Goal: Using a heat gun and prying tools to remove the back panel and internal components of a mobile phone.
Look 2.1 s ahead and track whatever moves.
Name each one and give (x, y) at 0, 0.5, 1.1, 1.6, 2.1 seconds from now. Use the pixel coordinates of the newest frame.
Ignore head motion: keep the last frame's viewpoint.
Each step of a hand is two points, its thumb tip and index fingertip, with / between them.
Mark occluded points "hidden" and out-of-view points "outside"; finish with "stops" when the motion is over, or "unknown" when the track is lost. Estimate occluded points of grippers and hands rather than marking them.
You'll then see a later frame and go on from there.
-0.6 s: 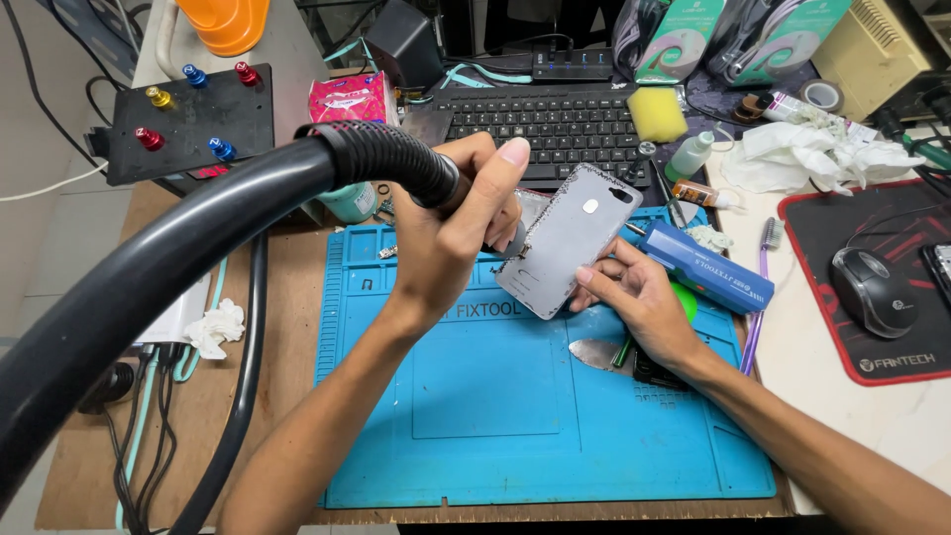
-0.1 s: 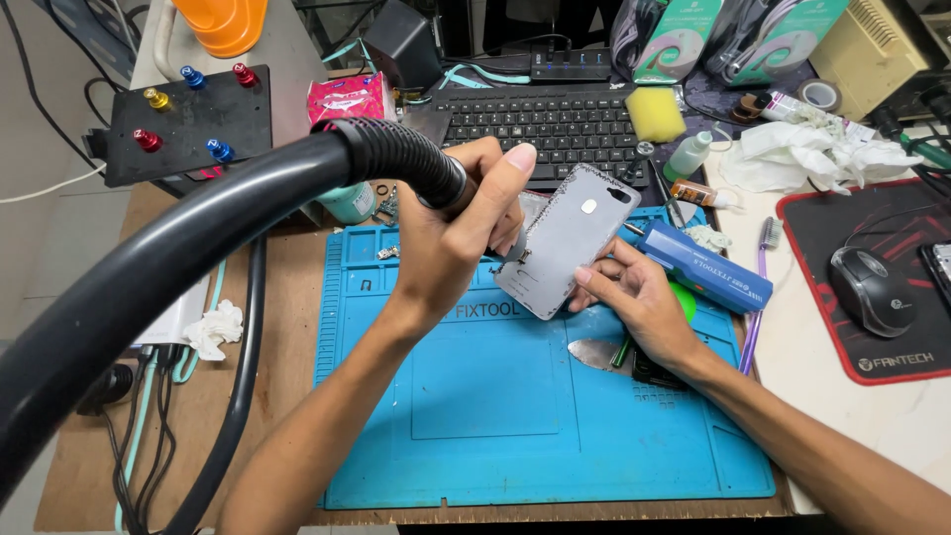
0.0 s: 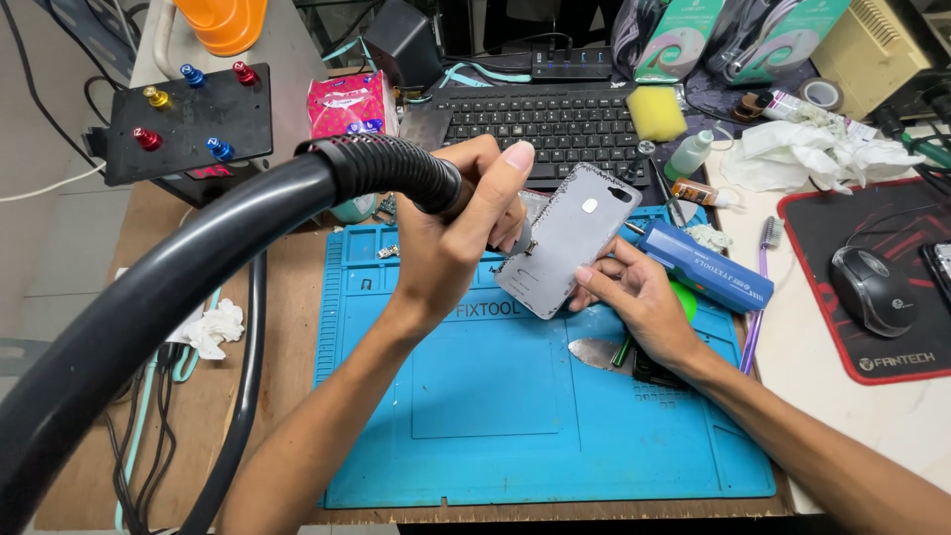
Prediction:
black heat gun with hose: (468, 201) (456, 197) (470, 201) (427, 173) (284, 202)
gray phone back panel: (568, 241) (568, 242) (567, 241) (551, 254) (532, 285)
left hand: (528, 151)/(500, 226) (508, 139)/(489, 217) (538, 160)/(501, 227) (450, 104)/(431, 175) (97, 203)/(248, 191)
right hand: (578, 270)/(572, 262) (578, 271)/(572, 262) (577, 271)/(573, 262) (578, 277)/(571, 281) (563, 296)/(556, 269)

